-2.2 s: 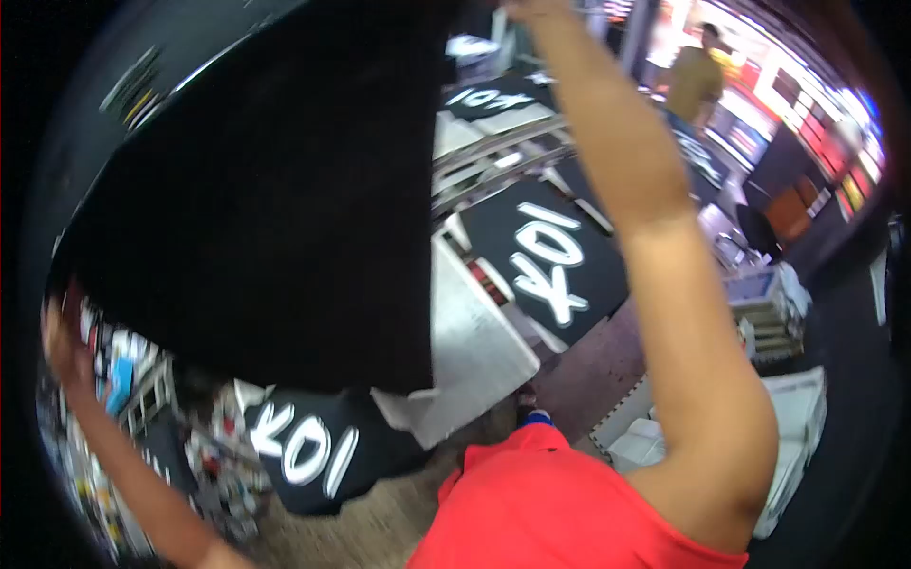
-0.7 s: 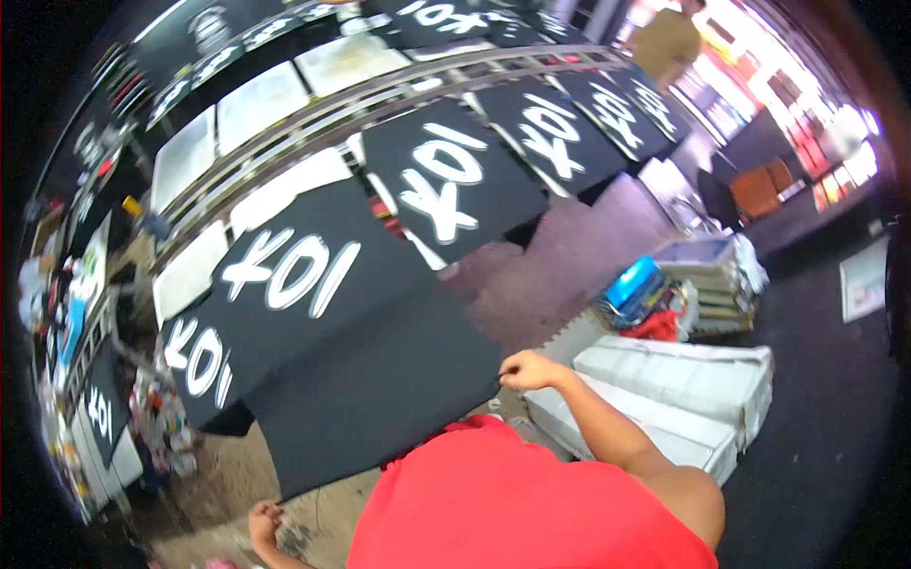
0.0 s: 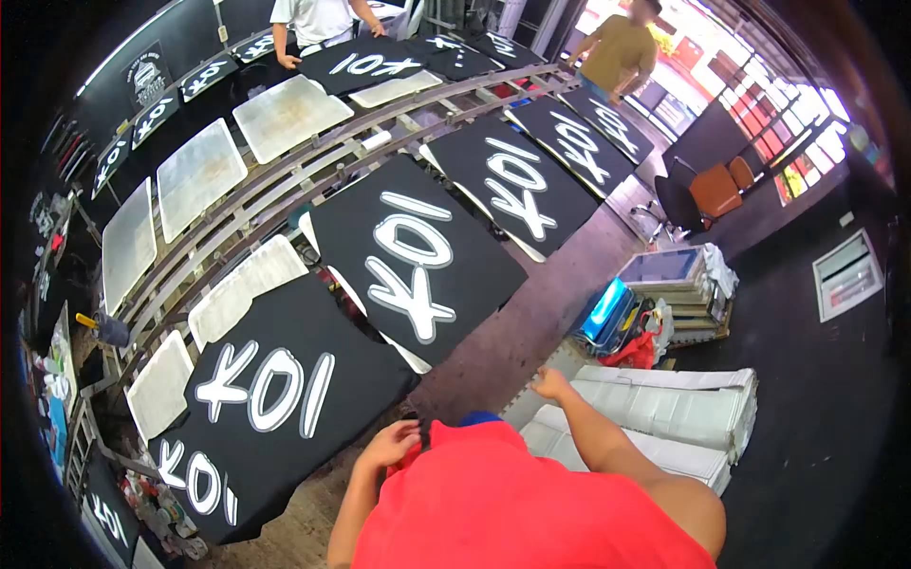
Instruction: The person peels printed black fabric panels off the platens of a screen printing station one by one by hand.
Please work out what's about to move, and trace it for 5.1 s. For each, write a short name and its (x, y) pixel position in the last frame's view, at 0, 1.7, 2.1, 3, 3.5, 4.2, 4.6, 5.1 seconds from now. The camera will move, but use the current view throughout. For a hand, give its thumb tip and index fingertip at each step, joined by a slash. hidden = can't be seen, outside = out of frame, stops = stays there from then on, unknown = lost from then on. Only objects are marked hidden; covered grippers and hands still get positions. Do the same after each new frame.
black KOI printed fabric panel: (413, 263) (412, 257) (409, 262) (441, 247) (419, 262) (420, 239) (433, 221) (424, 234)
left hand: (417, 435)/(415, 420) (484, 280)/(483, 271) (473, 334)/(478, 321) (505, 300)/(498, 305) (499, 321)/(494, 326) (502, 298)/(492, 299) (506, 294)/(486, 301) (495, 336)/(475, 348)
right hand: (528, 384)/(537, 369) (494, 220)/(487, 221) (423, 161)/(415, 158) (408, 138)/(401, 150) (413, 155)/(403, 162) (434, 134)/(433, 134) (444, 120)/(432, 123) (436, 121)/(428, 125)

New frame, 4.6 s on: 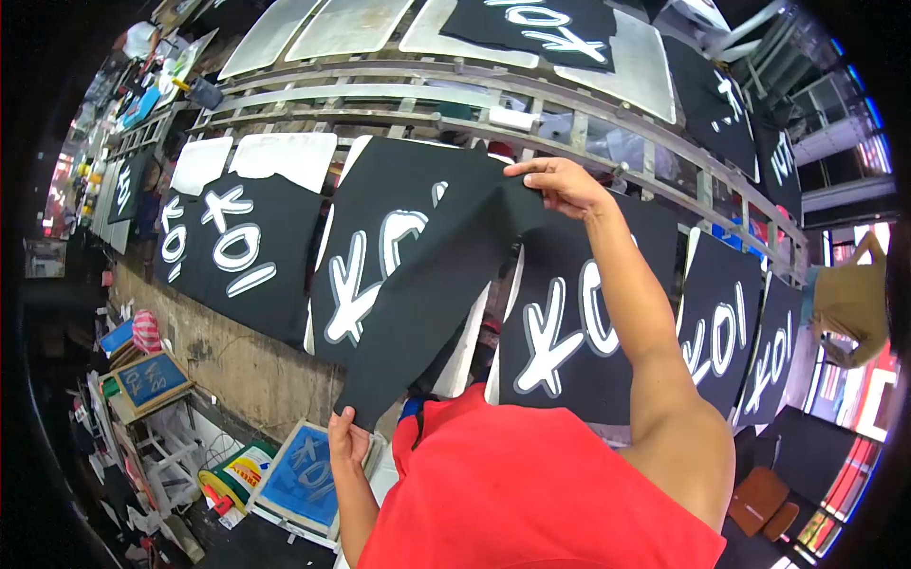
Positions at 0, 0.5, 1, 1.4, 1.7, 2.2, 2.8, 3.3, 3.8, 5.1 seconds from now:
black KOI printed fabric panel: (420, 270) (414, 267) (415, 265) (420, 256) (421, 257) (429, 265) (430, 264) (434, 264) (442, 268) (214, 158)
left hand: (351, 406)/(354, 385) (341, 406)/(334, 390) (327, 397)/(340, 399) (322, 396)/(339, 400) (308, 400)/(336, 397) (339, 408)/(339, 398) (334, 410)/(340, 402) (360, 413)/(332, 379) (381, 420)/(375, 399) unknown
right hand: (526, 180)/(512, 169) (524, 170)/(513, 164) (539, 183)/(540, 190) (546, 190)/(548, 198) (545, 185)/(548, 196) (558, 182)/(557, 197) (565, 175)/(565, 192) (571, 170)/(568, 188) (580, 196)/(585, 201) unknown

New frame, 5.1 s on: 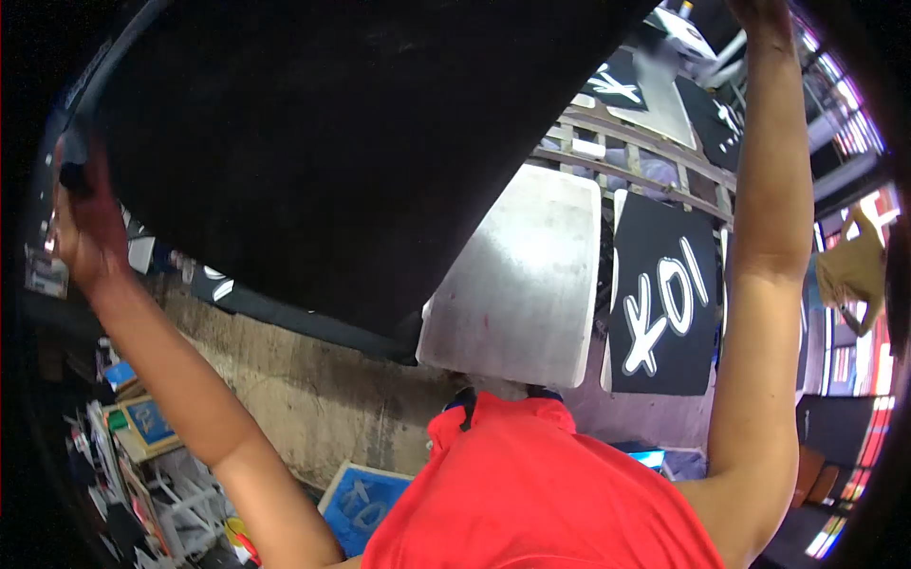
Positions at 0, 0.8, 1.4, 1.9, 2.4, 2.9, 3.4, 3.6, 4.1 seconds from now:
black KOI printed fabric panel: (342, 142) (539, 173) (481, 366) (466, 341) (500, 287) stops
left hand: (66, 177)/(68, 141) (119, 212)/(125, 182) (269, 449)/(271, 439) (293, 441)/(293, 427) (70, 306)/(76, 287) unknown

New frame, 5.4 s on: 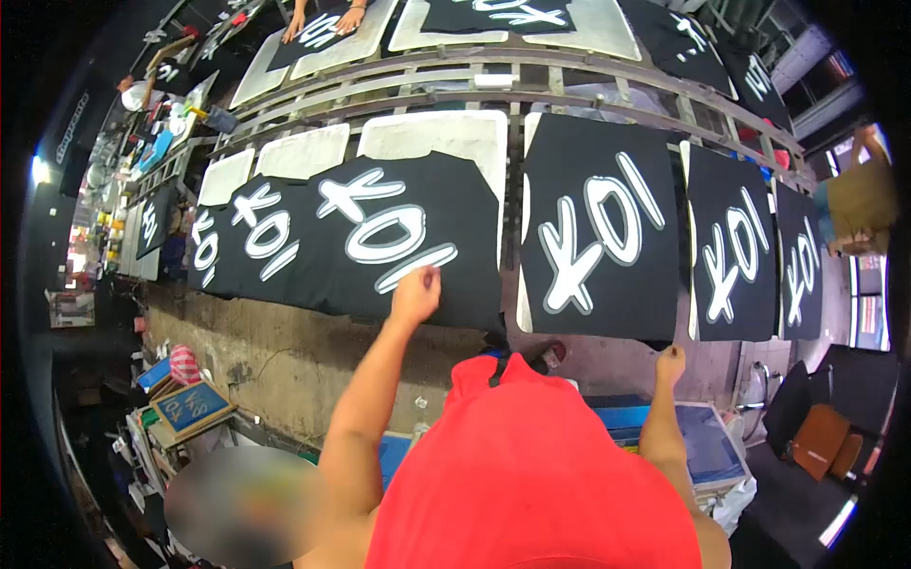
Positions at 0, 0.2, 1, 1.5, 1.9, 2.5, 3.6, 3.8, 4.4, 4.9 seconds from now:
left hand: (436, 274)/(434, 271) (452, 194)/(449, 180) (488, 186)/(491, 185) (515, 166)/(511, 146) (485, 174)/(488, 171) (533, 197)/(537, 196) (530, 317)/(515, 323) (531, 312)/(518, 327) stops
right hand: (668, 344)/(672, 340) (668, 363)/(670, 363) (653, 368)/(662, 368) (664, 360)/(674, 353) (636, 421)/(641, 425) (654, 355)/(668, 356) (659, 344)/(658, 343) (655, 346)/(655, 345) (655, 274)/(653, 272) (656, 263)/(653, 261)

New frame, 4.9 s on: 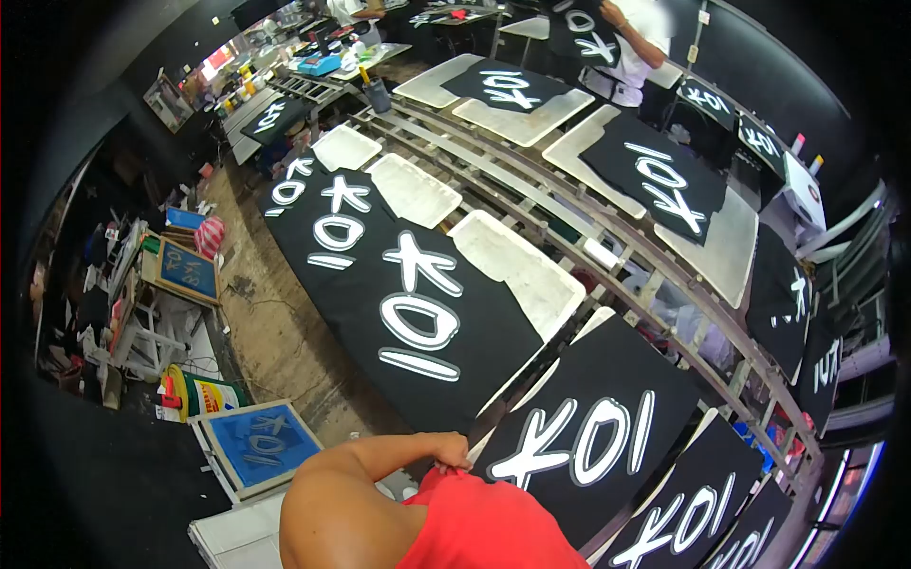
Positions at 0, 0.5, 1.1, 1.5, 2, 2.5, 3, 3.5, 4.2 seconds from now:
left hand: (471, 463)/(455, 468) (470, 464)/(451, 466) (469, 465)/(450, 467) (468, 465)/(449, 467) (463, 468)/(448, 467) (464, 467)/(448, 467) (466, 466)/(450, 466) (467, 467)/(451, 467) outside/(563, 546)
right hand: (607, 494)/(608, 489) (611, 491)/(612, 486) (613, 490)/(614, 485) (610, 488)/(612, 482) (601, 488)/(605, 480) (597, 508)/(602, 501) (590, 535)/(596, 528) (581, 567)/(588, 560) (590, 551)/(596, 549)

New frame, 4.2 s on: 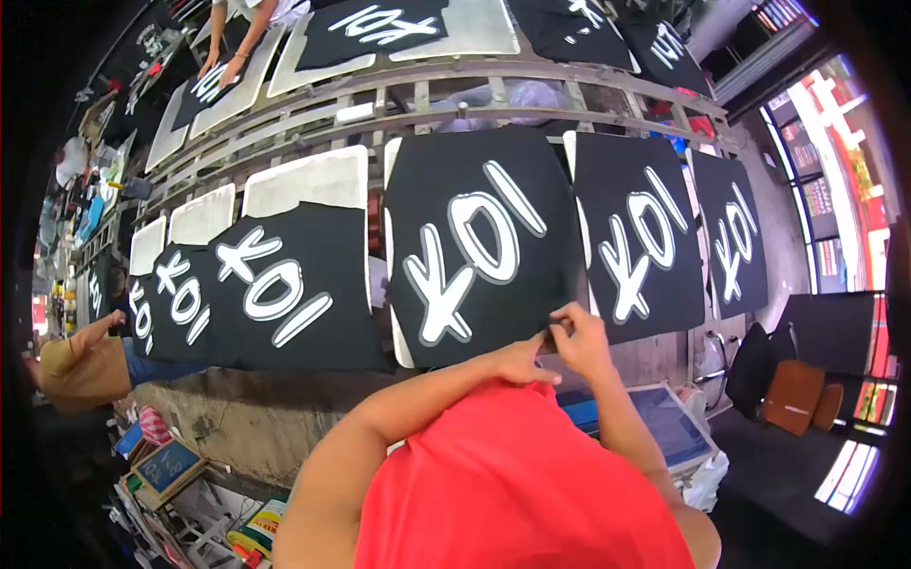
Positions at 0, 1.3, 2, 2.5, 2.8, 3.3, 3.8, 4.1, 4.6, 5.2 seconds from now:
black KOI printed fabric panel: (480, 245) (486, 242) (481, 243) (389, 272) (257, 246) (292, 172) (373, 242) (377, 264) (397, 255) (441, 336)
left hand: (553, 370)/(543, 343) (565, 327)/(576, 315) (599, 339)/(570, 374) (262, 460)/(251, 420) (90, 490)/(75, 463) unknown
right hand: (559, 324)/(561, 317) (528, 126)/(530, 128) (522, 99)/(519, 104) (453, 58)/(451, 68) unknown

